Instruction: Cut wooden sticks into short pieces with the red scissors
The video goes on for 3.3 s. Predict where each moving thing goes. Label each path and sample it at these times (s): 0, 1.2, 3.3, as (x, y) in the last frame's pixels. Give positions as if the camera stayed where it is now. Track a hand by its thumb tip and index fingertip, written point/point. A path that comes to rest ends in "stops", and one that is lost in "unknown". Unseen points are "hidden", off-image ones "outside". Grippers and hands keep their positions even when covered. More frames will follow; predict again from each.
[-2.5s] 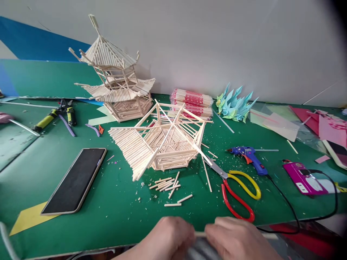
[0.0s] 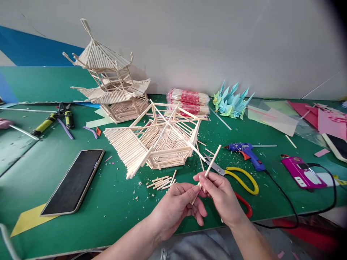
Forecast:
long wooden stick: (207, 174) (210, 170) (215, 180)
left hand: (201, 185)/(207, 199) (202, 186)/(204, 201) (193, 197)/(197, 203)

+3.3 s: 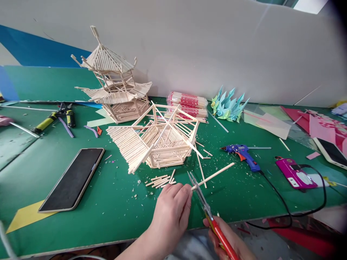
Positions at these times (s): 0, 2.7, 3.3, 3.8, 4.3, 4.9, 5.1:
red and yellow scissors: hidden (212, 219) (212, 218) hidden hidden (231, 182) (231, 182)
long wooden stick: (211, 177) (216, 182) (215, 181) (213, 185) (195, 169) (197, 193) (193, 189)
short wooden stick: hidden (195, 194) (194, 194) hidden hidden (186, 196) (185, 190)
left hand: (191, 193)/(195, 198) (197, 193)/(200, 211) (196, 198)/(199, 213) (190, 204)/(196, 212) (181, 185)/(182, 197) (190, 195)/(189, 212) (185, 193)/(185, 205)

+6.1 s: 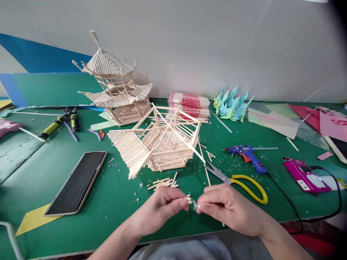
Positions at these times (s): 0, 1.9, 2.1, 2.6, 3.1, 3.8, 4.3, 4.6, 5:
long wooden stick: (198, 207) (203, 223) (208, 222) (227, 203) (220, 197) (206, 178) (206, 191) (204, 177) (204, 177)
short wooden stick: (188, 199) (181, 193) (181, 193) hidden hidden (196, 185) (196, 187) (191, 180) (193, 182)
short wooden stick: (189, 202) (182, 197) (182, 197) hidden hidden hidden hidden hidden hidden
left hand: (188, 197)/(188, 214) (206, 225)/(210, 236) (209, 221)/(216, 232) (188, 200)/(190, 204) (188, 194)/(189, 198) (200, 188)/(199, 195) (202, 191)/(201, 200) (197, 184)/(195, 188) (198, 186)/(201, 193)

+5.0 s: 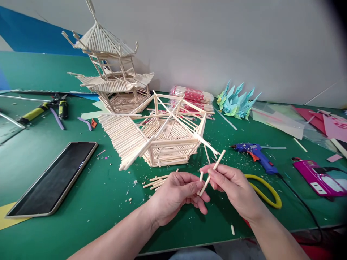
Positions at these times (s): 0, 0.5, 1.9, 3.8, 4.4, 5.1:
red and yellow scissors: (250, 188) (250, 188) (250, 188) hidden (235, 223) (234, 229)
long wooden stick: (212, 173) (209, 173) (209, 166) (217, 165) (226, 178) (235, 188)
left hand: (206, 183)/(209, 192) (207, 186)/(211, 196) (206, 179)/(207, 190) (200, 181)/(204, 182) (204, 195)/(209, 189) (215, 204)/(215, 200)
right hand: (209, 170)/(202, 175) (206, 171)/(206, 186) (200, 169)/(196, 179) unknown

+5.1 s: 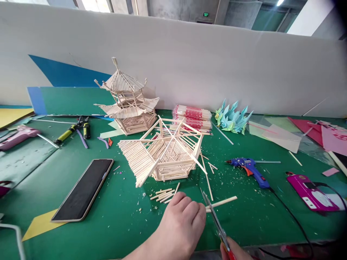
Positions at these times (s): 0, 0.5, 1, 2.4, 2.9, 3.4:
red and yellow scissors: (226, 238) (226, 241) (224, 242) (220, 241) (239, 210) (234, 202)
long wooden stick: (220, 203) (219, 203) (216, 203) (211, 202) (197, 187) (202, 200)
left hand: (204, 214)/(207, 211) (202, 212)/(202, 234) (206, 213)/(199, 236) (204, 209)/(204, 225) (189, 194)/(189, 209) (197, 202)/(197, 218)

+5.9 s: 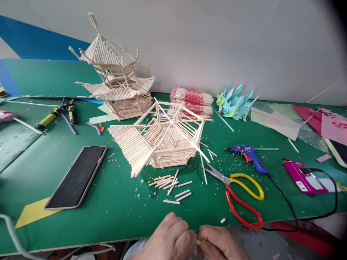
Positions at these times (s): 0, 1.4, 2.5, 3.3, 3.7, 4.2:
long wooden stick: (200, 242) (193, 182) (192, 176) (199, 176) (198, 181) (194, 182)
short wooden stick: hidden (196, 202) (186, 174) (192, 175) (195, 175) (193, 177)
left hand: (190, 242)/(186, 256) (199, 201)/(197, 215) (189, 176)/(191, 180) (192, 182)/(200, 185) (196, 178)/(198, 185) (197, 180)/(197, 185)
right hand: (195, 236)/(207, 256) (199, 198)/(194, 205) (202, 182)/(198, 182) (199, 176)/(197, 180) (204, 175)/(205, 176) (197, 170)/(198, 173)

